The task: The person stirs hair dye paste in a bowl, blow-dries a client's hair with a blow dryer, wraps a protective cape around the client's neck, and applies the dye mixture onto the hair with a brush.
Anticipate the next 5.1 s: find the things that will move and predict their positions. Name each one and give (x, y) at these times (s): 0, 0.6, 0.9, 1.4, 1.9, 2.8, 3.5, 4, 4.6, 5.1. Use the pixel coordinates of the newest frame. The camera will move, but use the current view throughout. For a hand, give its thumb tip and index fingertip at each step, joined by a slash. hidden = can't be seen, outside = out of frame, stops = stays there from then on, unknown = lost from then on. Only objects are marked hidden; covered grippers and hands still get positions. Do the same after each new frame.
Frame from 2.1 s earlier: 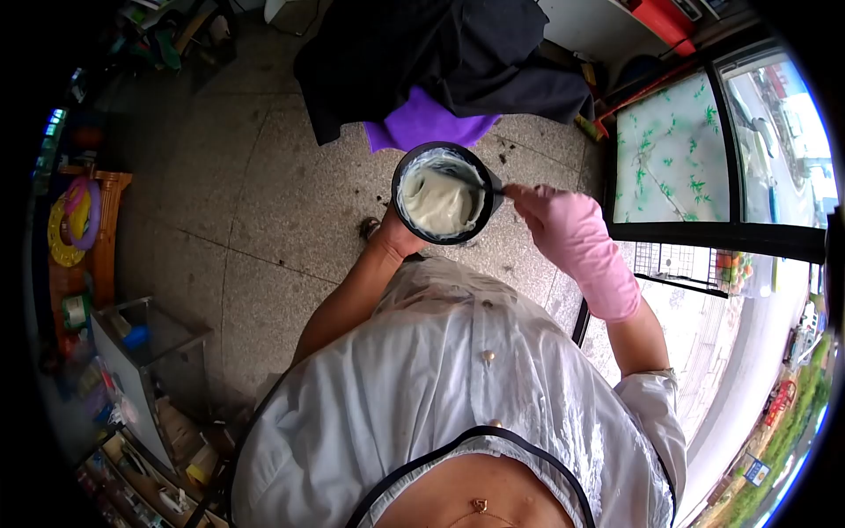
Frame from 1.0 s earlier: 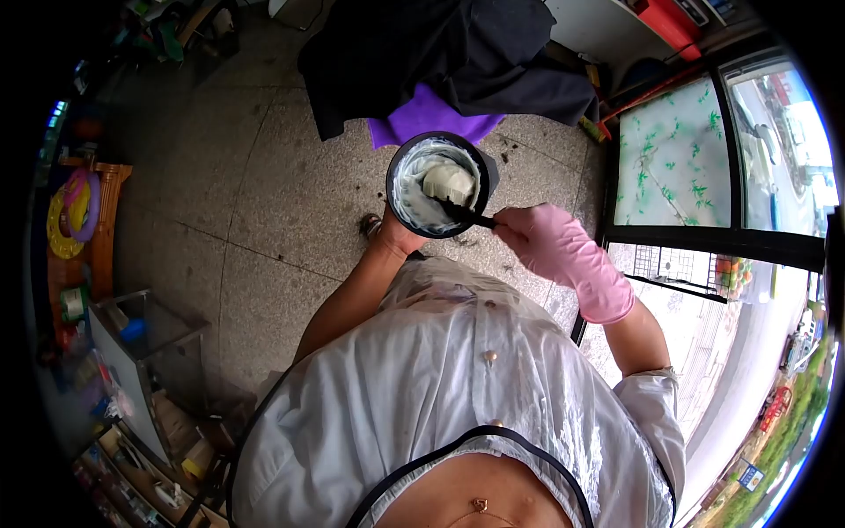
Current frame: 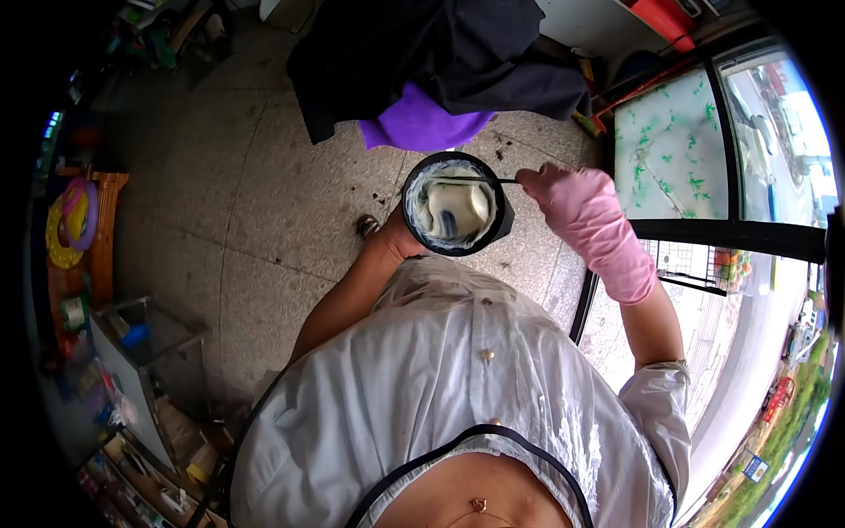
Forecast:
black bowl of dye paste: (453, 203) (500, 177) (535, 170) (595, 98) (629, 72) (642, 31) outside stops
black tint brush: (483, 180) (529, 196) (566, 155) (618, 103) (654, 71) (664, 37) outside hidden hidden hidden
left hand: (441, 176)/(468, 176) (480, 151)/(513, 162) (530, 144)/(551, 155) (583, 74)/(603, 88) (619, 51)/(637, 64) (635, 19)/(646, 25) outside outside outside outside
right hand: (541, 187)/(529, 177) (567, 221)/(558, 204) (603, 177)/(595, 159) (641, 121)/(636, 123) (668, 87)/(667, 87) (678, 48)/(677, 50) outside outside outside outside

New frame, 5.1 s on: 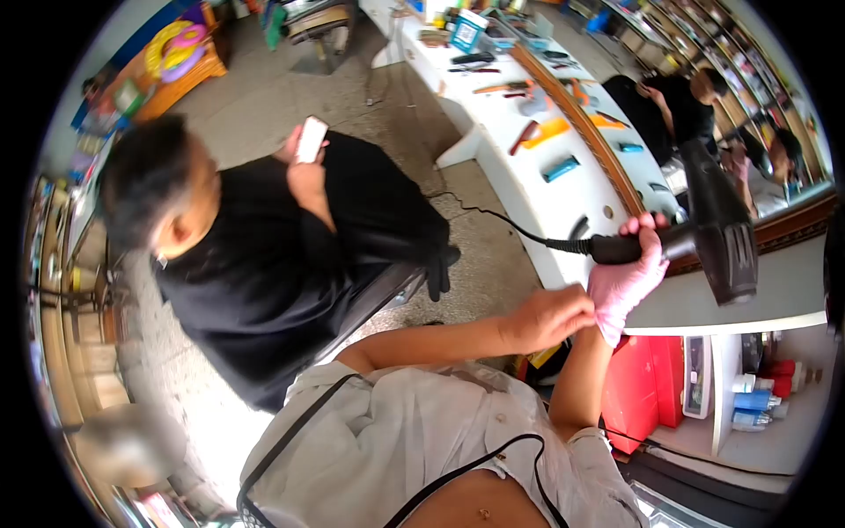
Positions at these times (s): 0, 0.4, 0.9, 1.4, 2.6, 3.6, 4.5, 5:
black hair dryer: (713, 227) (684, 389) (239, 375) (139, 367) (62, 232) hidden (87, 391) (94, 361)
left hand: (590, 323)/(587, 312) (423, 417)/(429, 407) (235, 387)/(230, 377) (184, 389)/(180, 380) (130, 237)/(133, 220) (131, 233)/(132, 206) (70, 205)/(78, 194) (93, 198)/(98, 174)
right hand: (646, 226)/(659, 216) (489, 455)/(524, 386) (248, 414)/(235, 386) (147, 392)/(138, 368) (66, 297)/(60, 277) unknown

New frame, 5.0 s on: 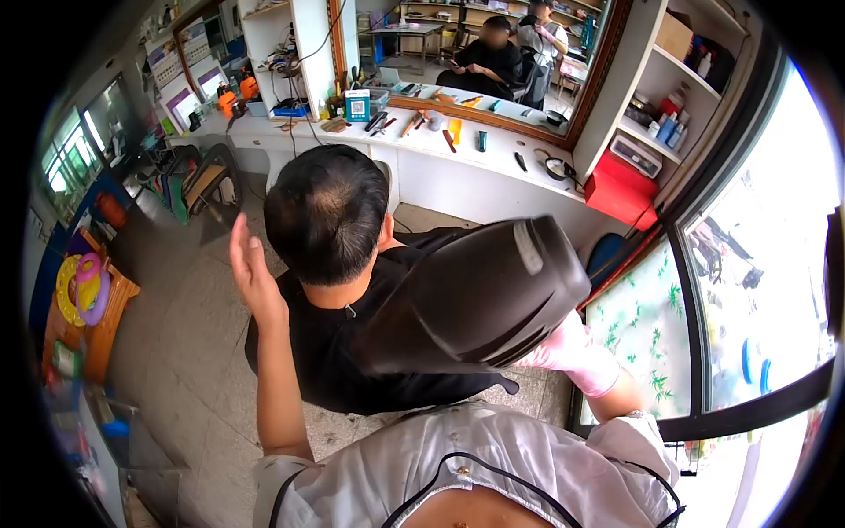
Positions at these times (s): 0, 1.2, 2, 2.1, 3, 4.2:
black hair dryer: (475, 297) (601, 155) (544, 131) (540, 134) (533, 133) (533, 133)
black salon cape: (337, 356) (337, 356) (337, 356) (337, 356) hidden (390, 363)
left hand: (260, 242)/(248, 222) (581, 259)/(576, 246) (511, 166)/(515, 162) (519, 163)/(523, 159) (510, 211)/(503, 212) (384, 306)/(372, 301)
right hand: (497, 367)/(500, 305) (591, 184)/(593, 181) (535, 146)/(545, 149) (534, 149)/(542, 152) (498, 176)/(494, 178) (400, 282)/(393, 286)

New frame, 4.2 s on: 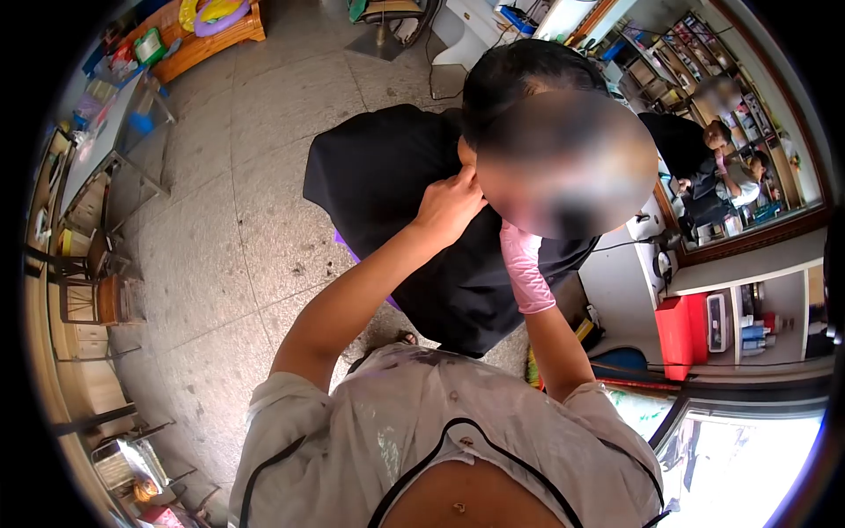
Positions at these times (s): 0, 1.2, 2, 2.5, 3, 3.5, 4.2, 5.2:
black salon cape: (436, 251) (401, 226) (412, 143) (403, 157) (417, 169) (422, 176) stops
left hand: (482, 203)/(479, 189) (410, 133)/(412, 130) (419, 73)/(432, 67) (345, 156)/(352, 141) (351, 165)/(356, 150) (249, 153)/(260, 134) (191, 138)/(189, 132) (153, 102)/(150, 106)
right hand: (515, 200)/(506, 197) (424, 145)/(432, 128) (528, 250)/(557, 242) (511, 313)/(518, 306) (440, 289)/(440, 298) (348, 194)/(343, 200) (268, 77)/(270, 81) (223, 41)/(225, 44)

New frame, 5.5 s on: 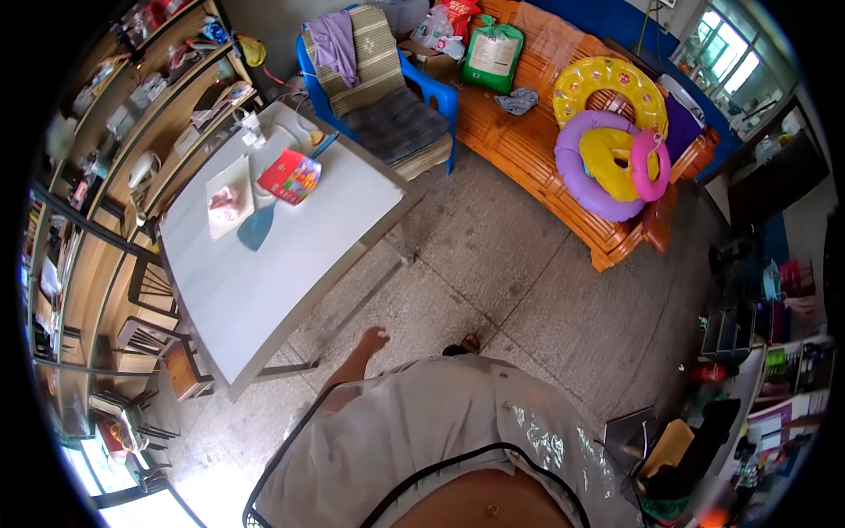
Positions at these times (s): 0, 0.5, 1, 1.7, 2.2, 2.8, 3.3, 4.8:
clear plastic bag of capes: hidden hidden hidden hidden outside (327, 11) outside (328, 34)
left hand: (389, 339)/(385, 331) (433, 218)/(434, 215) (423, 130)/(421, 128) (440, 120)/(436, 125) (416, 142)/(412, 148) (348, 37)/(343, 38) outside (334, 14)/(332, 20)
right hand: (552, 411)/(552, 412) (571, 216)/(568, 222) (551, 147)/(551, 153) (473, 49)/(474, 53) (398, 7)/(398, 12) (335, 12)/(333, 8) outside (337, 38)/(328, 35)

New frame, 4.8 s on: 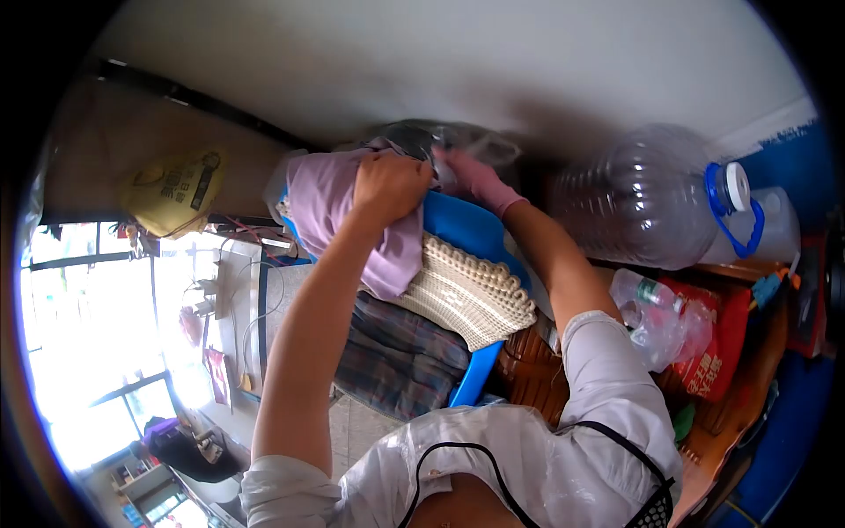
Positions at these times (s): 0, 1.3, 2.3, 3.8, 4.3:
clear plastic bag of capes: (442, 145) (515, 133) outside (220, 477) (208, 483)
left hand: (425, 167)/(412, 177) (415, 193)/(415, 184) (348, 499)/(344, 481) (202, 476)/(202, 467) (196, 469)/(192, 465)

